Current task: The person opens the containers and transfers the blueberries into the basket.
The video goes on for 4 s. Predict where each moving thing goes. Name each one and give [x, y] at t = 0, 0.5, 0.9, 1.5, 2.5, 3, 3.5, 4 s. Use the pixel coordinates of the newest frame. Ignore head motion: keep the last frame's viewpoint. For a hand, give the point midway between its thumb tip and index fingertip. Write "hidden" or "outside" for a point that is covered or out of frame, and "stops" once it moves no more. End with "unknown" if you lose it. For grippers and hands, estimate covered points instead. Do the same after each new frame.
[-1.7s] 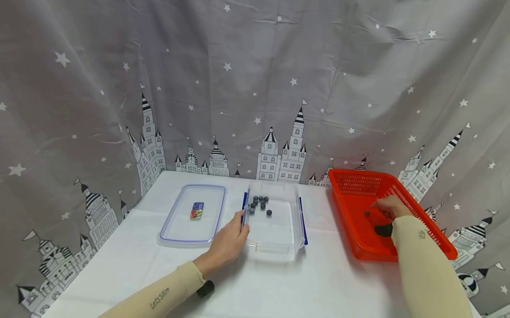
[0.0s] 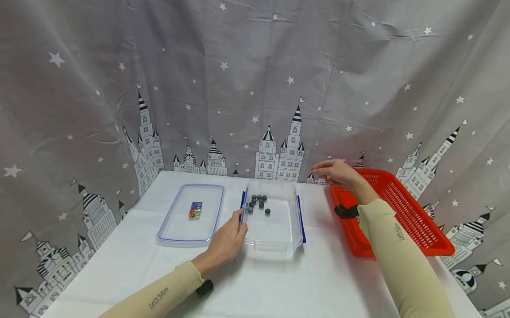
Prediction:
right hand: [302, 172] [276, 178] [265, 182] [258, 190] [258, 211] stops

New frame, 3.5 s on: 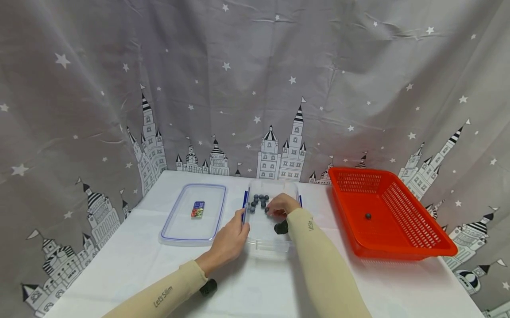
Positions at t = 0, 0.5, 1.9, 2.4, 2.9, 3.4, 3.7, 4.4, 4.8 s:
blueberry: [267, 210] [266, 212] [270, 179] [294, 171] [324, 169] [348, 179] [356, 187] hidden hidden
right hand: [258, 211] [258, 211] [262, 182] [286, 174] [315, 172] [337, 182] [348, 191] [356, 201] [355, 205]

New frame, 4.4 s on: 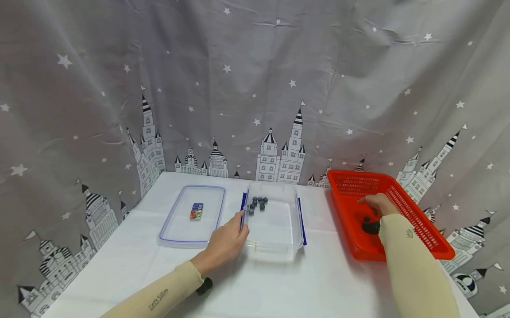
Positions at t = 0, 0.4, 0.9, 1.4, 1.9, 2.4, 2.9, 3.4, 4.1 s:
right hand: [354, 204] [354, 207] [358, 208] [354, 209] [335, 182] [297, 172] [266, 182] [250, 198] [247, 212]

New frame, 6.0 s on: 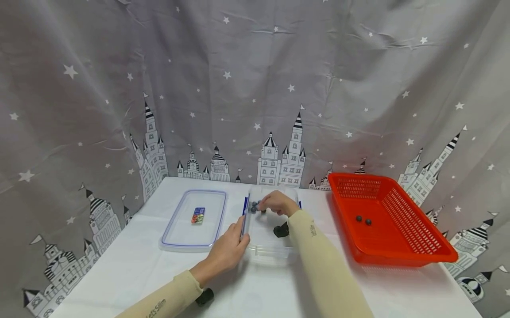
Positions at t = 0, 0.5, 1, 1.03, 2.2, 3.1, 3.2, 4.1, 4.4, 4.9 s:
blueberry: [258, 207] [264, 191] [282, 182] [284, 182] [347, 185] [359, 214] [359, 215] hidden hidden hidden
right hand: [249, 207] [256, 192] [274, 183] [276, 183] [337, 186] [355, 213] [355, 215] [328, 192] [313, 187] [287, 188]

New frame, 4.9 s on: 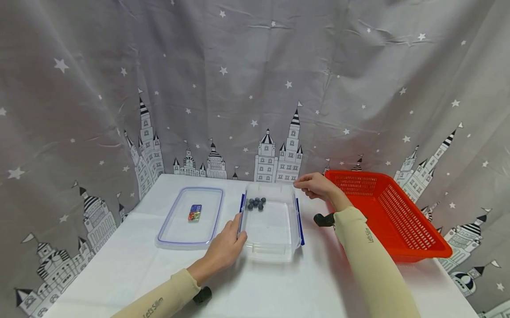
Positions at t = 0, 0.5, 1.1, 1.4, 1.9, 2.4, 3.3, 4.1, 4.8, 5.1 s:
blueberry: [261, 206] [261, 206] [261, 206] [261, 206] [261, 206] [260, 208] [259, 208] [263, 199] [277, 182] [292, 179]
right hand: [284, 186] [260, 188] [250, 196] [252, 202] [255, 208] [255, 209] [253, 209] [256, 201] [269, 185] [284, 183]

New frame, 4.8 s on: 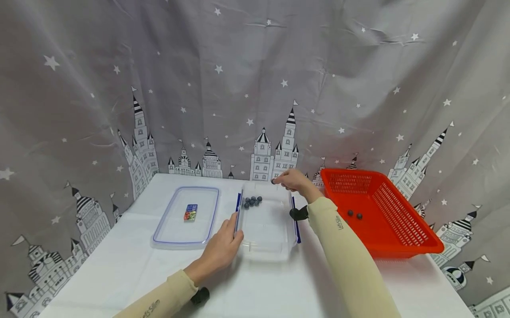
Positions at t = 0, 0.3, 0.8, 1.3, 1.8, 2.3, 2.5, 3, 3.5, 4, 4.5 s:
blueberry: [273, 181] [288, 178] [317, 176] [338, 186] [354, 205] [354, 215] [352, 229] hidden hidden hidden hidden
right hand: [265, 184] [281, 182] [310, 181] [328, 189] [348, 207] [350, 210] [346, 204] [315, 183] [284, 184] [263, 187] [253, 193]

